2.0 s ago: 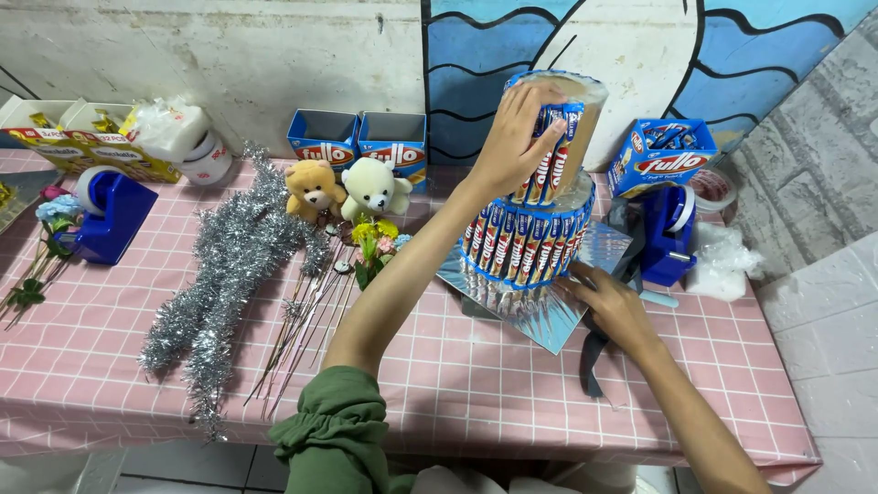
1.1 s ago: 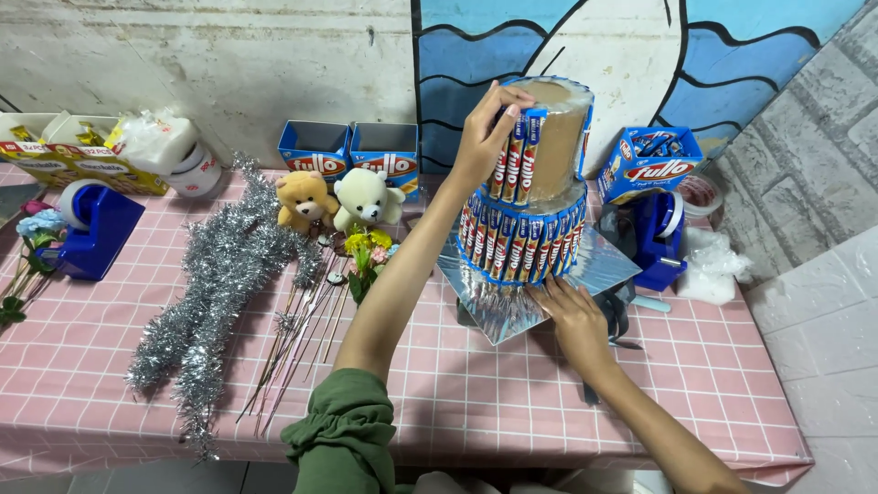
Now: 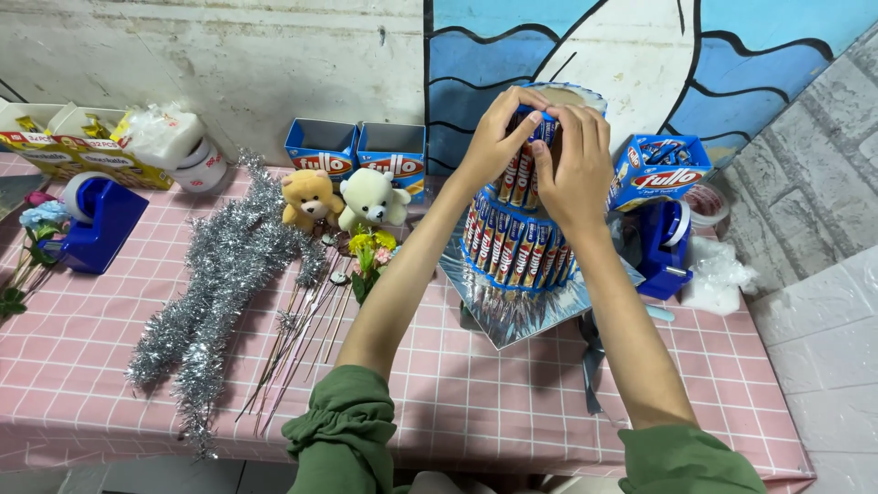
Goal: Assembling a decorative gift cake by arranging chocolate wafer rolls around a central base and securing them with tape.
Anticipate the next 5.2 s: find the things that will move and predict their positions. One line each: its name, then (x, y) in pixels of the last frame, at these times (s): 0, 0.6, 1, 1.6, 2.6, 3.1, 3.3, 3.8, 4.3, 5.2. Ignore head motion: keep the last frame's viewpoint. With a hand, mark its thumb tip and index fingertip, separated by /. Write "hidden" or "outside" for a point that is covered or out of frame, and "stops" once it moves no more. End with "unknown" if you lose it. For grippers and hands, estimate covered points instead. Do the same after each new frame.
blue Fullo wafer roll: hidden hidden hidden hidden hidden (336, 127) (383, 132) (521, 232) (564, 250) (556, 164)
open blue Fullo box: (321, 150) (321, 150) (321, 150) (315, 143) (322, 147) (340, 156) stops
left hand: (538, 112)/(546, 112) (394, 107)/(376, 120) (379, 130)/(352, 156) (381, 153)/(349, 159) (342, 108)/(337, 139) (347, 108)/(333, 101) (386, 108)/(379, 99) (513, 202)/(538, 204) (561, 232)/(592, 228) (533, 148)/(543, 99)
right hand: (537, 138)/(549, 113) (536, 127)/(551, 111) (540, 122)/(555, 120) (540, 119)/(556, 123) (528, 119)/(561, 127) (533, 118)/(560, 125) (550, 116)/(559, 126) (575, 161)/(565, 119) (573, 258)/(541, 246) (539, 184)/(558, 171)

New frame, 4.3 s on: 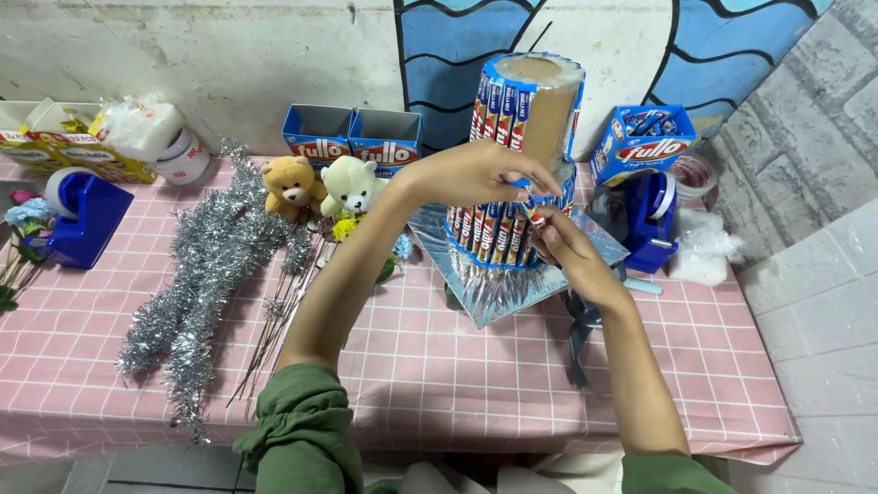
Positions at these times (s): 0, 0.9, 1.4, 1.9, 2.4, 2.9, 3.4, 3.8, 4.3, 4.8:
blue Fullo wafer roll: (539, 217) (530, 131) (539, 128) (533, 133) stops
left hand: (531, 195)/(562, 190) (507, 116)/(514, 64) (513, 123)/(513, 72) (514, 123)/(533, 89) (505, 117)/(544, 93) (535, 173)/(542, 94) stops
right hand: (551, 225)/(519, 216) (514, 152)/(533, 138) (524, 162)/(537, 161) (520, 166)/(534, 167) (521, 171)/(535, 167) (531, 182)/(542, 162) (664, 179)/(652, 168) (664, 231)/(669, 238) (670, 233)/(669, 236) (659, 250)/(659, 258)

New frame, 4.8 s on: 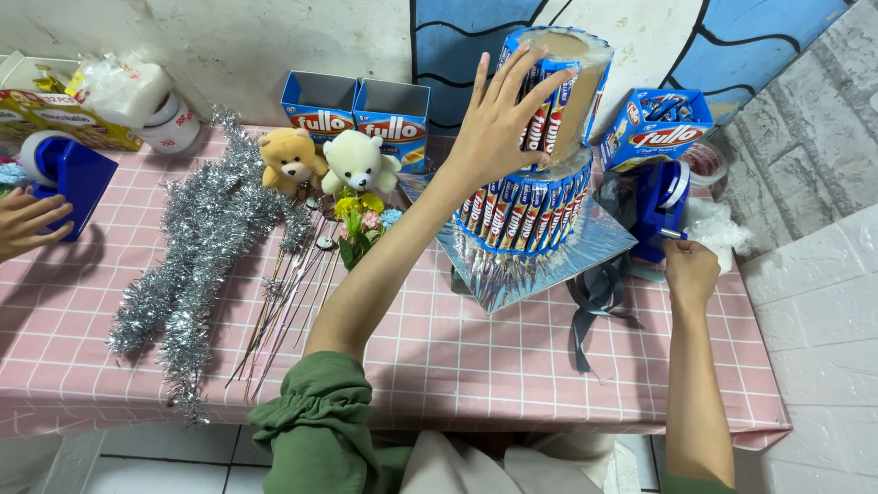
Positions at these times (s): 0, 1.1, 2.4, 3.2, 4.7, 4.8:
piece of clear tape: hidden hidden (708, 246) (605, 64) (580, 66) hidden
right hand: (669, 241)/(667, 249) (650, 236)/(670, 202) (691, 248)/(730, 222) (618, 61)/(612, 64) (563, 78)/(607, 35) (585, 119)/(617, 86)

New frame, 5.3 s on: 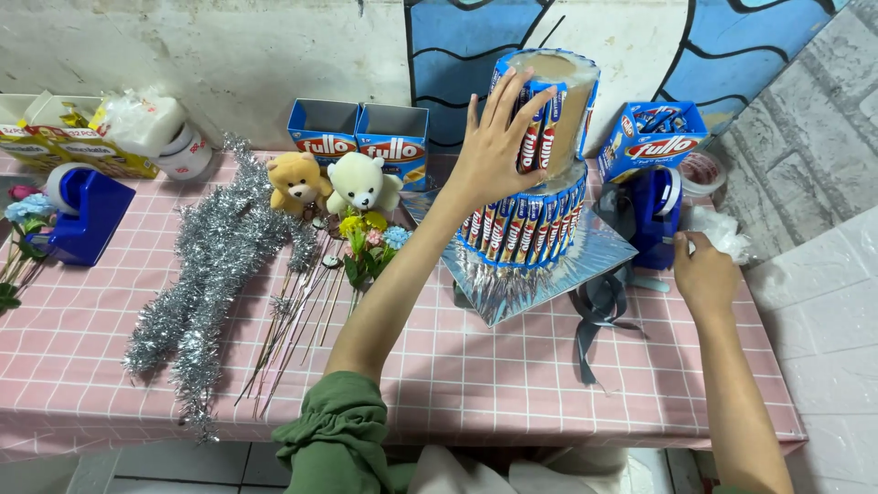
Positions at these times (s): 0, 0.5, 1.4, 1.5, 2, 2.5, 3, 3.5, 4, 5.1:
piece of clear tape: hidden hidden hidden hidden hidden hidden hidden (643, 224) (560, 187) (544, 180)
right hand: (681, 235)/(683, 239) (671, 222)/(673, 227) (677, 246)/(680, 256) (676, 247)/(679, 258) (676, 248)/(679, 259) (678, 249)/(680, 256) (680, 262)/(677, 259) (645, 226)/(646, 223) (561, 182)/(600, 112) (538, 176)/(563, 151)

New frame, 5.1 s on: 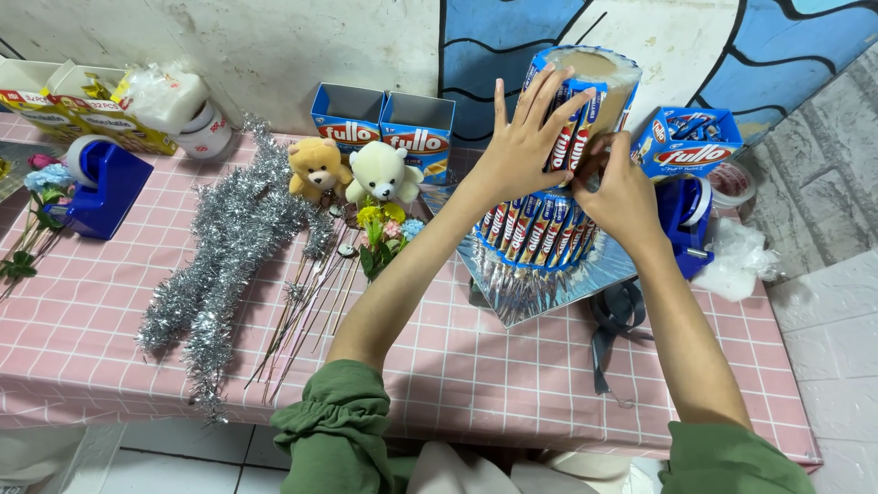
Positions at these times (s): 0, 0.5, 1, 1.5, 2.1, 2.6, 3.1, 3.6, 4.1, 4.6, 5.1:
left hand: (573, 174)/(588, 96) (580, 176)/(590, 94) (577, 178)/(591, 87) (594, 130)/(596, 88) (592, 129)/(605, 80) (589, 125)/(593, 68) (598, 140)/(595, 74) (605, 136)/(595, 72) (592, 114)/(591, 65) (588, 153)/(595, 69) (588, 156)/(596, 73)
right hand: (570, 178)/(599, 153) (573, 173)/(614, 166) (609, 304)/(610, 282) (594, 302)/(597, 280) (595, 299)/(597, 278) (592, 297)/(598, 277) (587, 309)/(594, 279) (583, 294)/(572, 264) (573, 301)/(575, 272) (603, 204)/(609, 200) (571, 174)/(599, 179)

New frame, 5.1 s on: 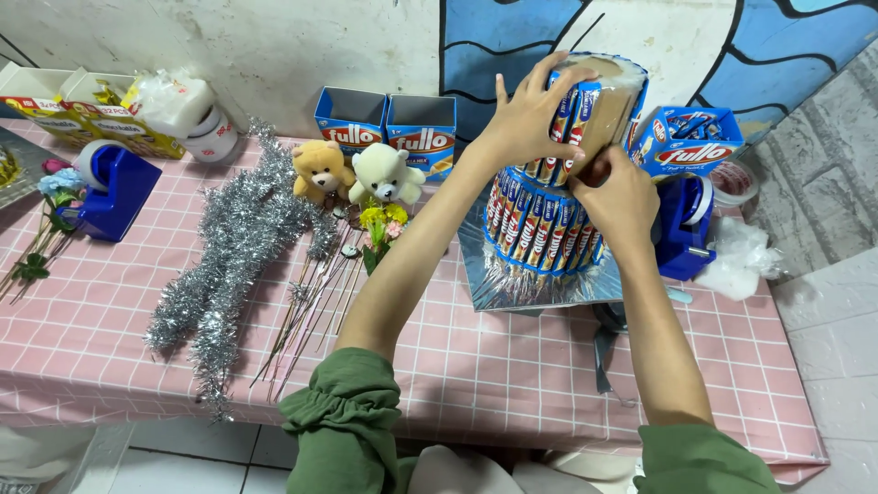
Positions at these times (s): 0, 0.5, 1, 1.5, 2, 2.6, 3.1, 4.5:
blue Fullo wafer roll: hidden hidden hidden hidden hidden (365, 97) (444, 93) (576, 132)
left hand: (587, 156)/(593, 75) (586, 153)/(595, 73) (564, 60)/(567, 8) (385, 110)/(369, 123) (383, 118)/(369, 119) (374, 92)/(376, 96) (451, 82)/(443, 67) (575, 120)/(583, 82)
right hand: (570, 174)/(598, 178) (574, 182)/(595, 179) (597, 170)/(597, 172) (595, 171)/(590, 167) (595, 173)/(590, 179) (596, 173)/(591, 182) (590, 179)/(581, 177) (558, 168)/(575, 160)

